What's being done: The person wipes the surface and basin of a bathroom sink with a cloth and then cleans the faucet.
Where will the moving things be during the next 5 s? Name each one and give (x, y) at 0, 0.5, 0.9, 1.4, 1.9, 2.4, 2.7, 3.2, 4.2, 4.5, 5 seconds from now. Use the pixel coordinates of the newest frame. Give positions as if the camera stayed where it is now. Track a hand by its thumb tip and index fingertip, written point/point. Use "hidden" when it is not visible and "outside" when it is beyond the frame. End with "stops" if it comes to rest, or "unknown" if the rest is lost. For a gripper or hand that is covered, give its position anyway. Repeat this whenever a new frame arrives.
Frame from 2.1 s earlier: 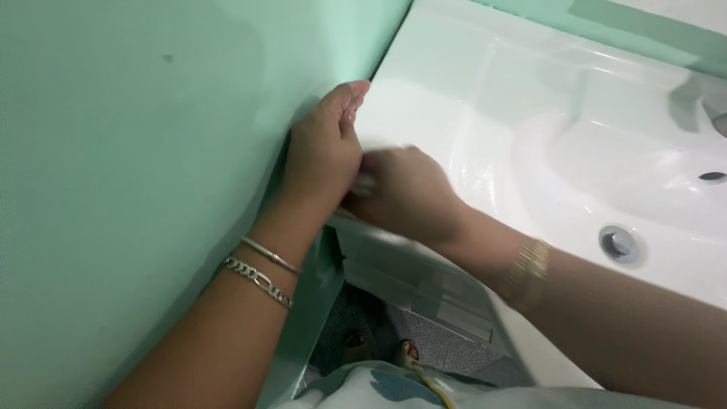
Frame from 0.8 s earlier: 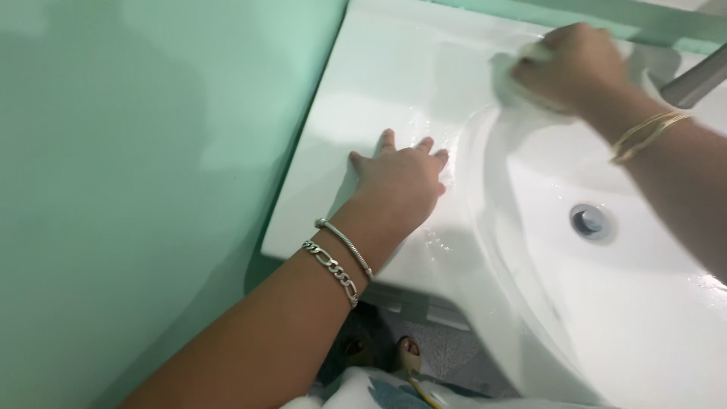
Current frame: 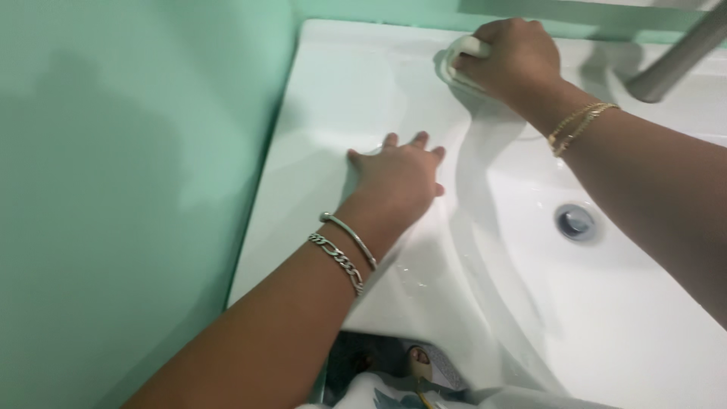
white scrubbing pad with handle: (469, 68) (575, 73) (636, 95) (605, 90) (551, 117) (467, 194) (451, 146) (370, 146) (354, 259) (359, 255) (498, 245)
left hand: (438, 189)/(439, 148) (458, 179)/(462, 132) (463, 178)/(464, 130) (466, 181)/(463, 131) (464, 204)/(453, 157) (425, 224)/(403, 175) (388, 225)/(371, 182) (300, 210)/(297, 169) (289, 206)/(286, 174) (318, 222)/(317, 191) (463, 287)/(446, 242)
right hand: (456, 66)/(467, 51) (559, 54)/(582, 45) (604, 82)/(631, 74) (586, 74)/(606, 74) (541, 96)/(585, 77) (453, 178)/(463, 179) (427, 136)/(449, 133) (344, 149)/(366, 139) (327, 255)/(344, 239) (338, 264)/(348, 248) (489, 219)/(485, 220)

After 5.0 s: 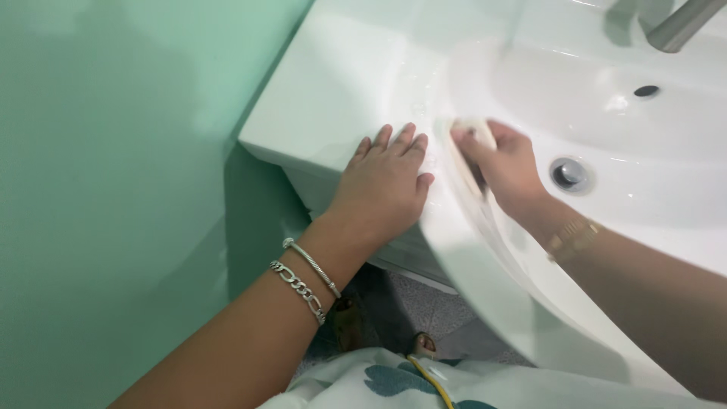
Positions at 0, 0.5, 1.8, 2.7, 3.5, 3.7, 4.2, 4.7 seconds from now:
white scrubbing pad with handle: (471, 157) (481, 133) (508, 223) outside outside outside outside outside
left hand: (425, 178)/(420, 137) (444, 188)/(439, 146) (446, 197)/(444, 155) (520, 274)/(509, 270) (658, 359)/(635, 319) (667, 356)/(644, 304) outside/(717, 316) outside
right hand: (467, 126)/(465, 133) (470, 106)/(476, 113) (491, 216)/(477, 208) outside (726, 304)/outside (715, 292)/(718, 278) outside outside

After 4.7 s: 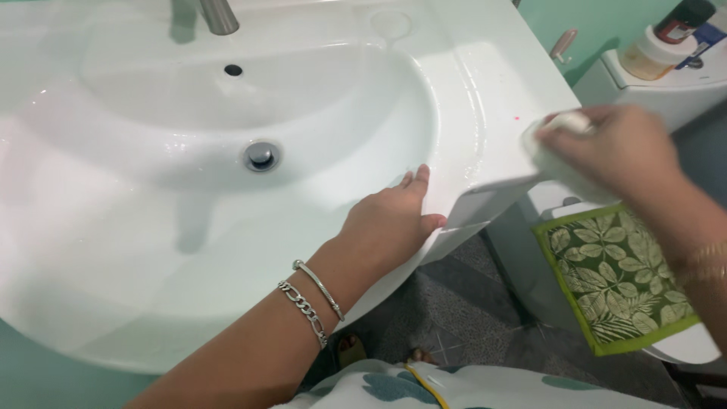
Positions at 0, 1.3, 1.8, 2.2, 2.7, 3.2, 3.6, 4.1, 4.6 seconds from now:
white scrubbing pad with handle: (565, 151) (532, 123) (561, 133) (552, 153) (561, 124) (545, 128) (547, 123) (543, 99) (501, 25)
left hand: (441, 221)/(421, 165) (478, 205)/(444, 150) (477, 204)/(444, 151) (476, 202)/(454, 152) (479, 202)/(458, 154) (478, 202)/(476, 155) (485, 200)/(485, 154) (532, 178)/(516, 142) (558, 119)/(530, 86)
right hand: (543, 135)/(565, 134) (517, 129)/(511, 105) (532, 140)/(520, 125) (529, 159)/(511, 140) (536, 124)/(534, 108) (529, 125)/(529, 112) (531, 114)/(533, 100) (528, 96)/(527, 79) (486, 27)/(477, 11)

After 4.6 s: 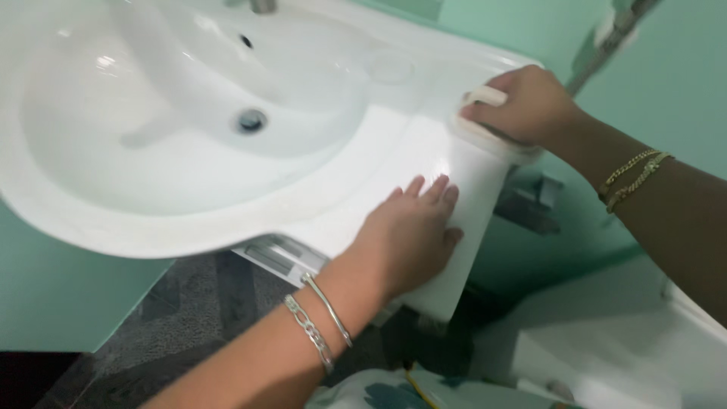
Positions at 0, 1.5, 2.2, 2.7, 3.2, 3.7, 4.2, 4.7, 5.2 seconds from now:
white scrubbing pad with handle: (491, 123) (422, 105) (408, 83) (413, 74) (402, 82) (427, 64) (406, 77) (388, 63) (332, 30)
left hand: (454, 234)/(451, 186) (436, 187)/(440, 159) (445, 189)/(454, 158) (445, 190)/(451, 157) (421, 196)/(424, 158) (404, 198)/(405, 158) (401, 194)/(401, 155) (376, 203)/(373, 163) (328, 213)/(324, 216)
right hand: (465, 113)/(478, 99) (398, 95)/(407, 82) (388, 67)/(396, 54) (394, 81)/(402, 63) (377, 68)/(387, 58) (407, 74)/(420, 62) (387, 62)/(402, 54) (363, 62)/(372, 55) (304, 20)/(329, 6)

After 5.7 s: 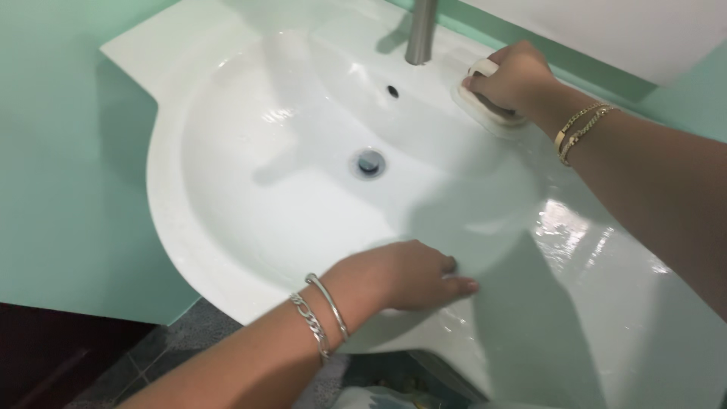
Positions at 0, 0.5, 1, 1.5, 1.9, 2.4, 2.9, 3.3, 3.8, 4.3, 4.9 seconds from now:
white scrubbing pad with handle: (487, 99) (516, 101) (507, 98) (508, 101) (483, 86) (462, 82) (472, 77) (477, 79) (479, 84) (417, 105) (410, 60)
left hand: (474, 287)/(447, 278) (454, 302)/(451, 274) (417, 244)/(429, 235) (412, 198)/(423, 196) (405, 194)/(416, 193) (397, 200)/(408, 198) (397, 204)/(410, 201) (389, 205)/(402, 205) (369, 183)/(385, 182) (410, 131)/(406, 81) (412, 90)/(413, 47)
right hand: (470, 86)/(488, 80) (497, 85)/(518, 83) (489, 78)/(514, 81) (478, 86)/(505, 87) (457, 73)/(486, 68) (445, 67)/(475, 57) (452, 65)/(478, 62) (460, 65)/(486, 59) (464, 69)/(485, 72) (451, 76)/(434, 75) (408, 56)/(409, 40)

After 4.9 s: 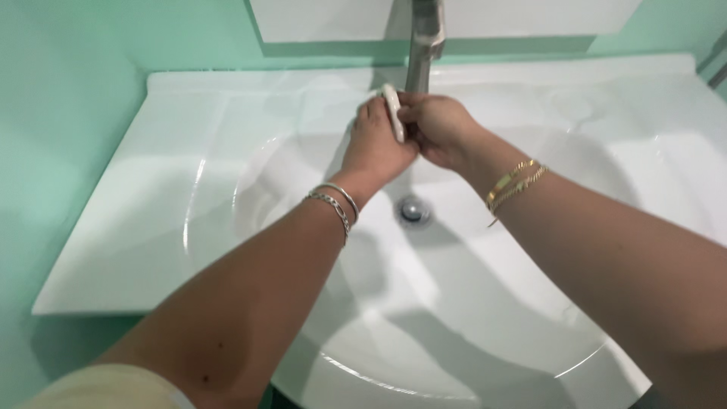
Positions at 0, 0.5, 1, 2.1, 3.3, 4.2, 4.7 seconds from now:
white scrubbing pad with handle: (393, 114) (374, 105) (374, 111) (377, 120) (381, 123) (449, 129) (451, 113)
left hand: (412, 139)/(384, 101) (381, 114)/(368, 91) (386, 117)/(366, 91) (393, 136)/(370, 114) (400, 139)/(376, 119) (446, 147)/(445, 122) (371, 155)/(383, 122)
right hand: (397, 112)/(378, 97) (396, 113)/(393, 116) (440, 124)/(425, 136) (477, 154)/(459, 168) (473, 148)/(457, 164) (422, 114)/(457, 97) (430, 121)/(456, 79)

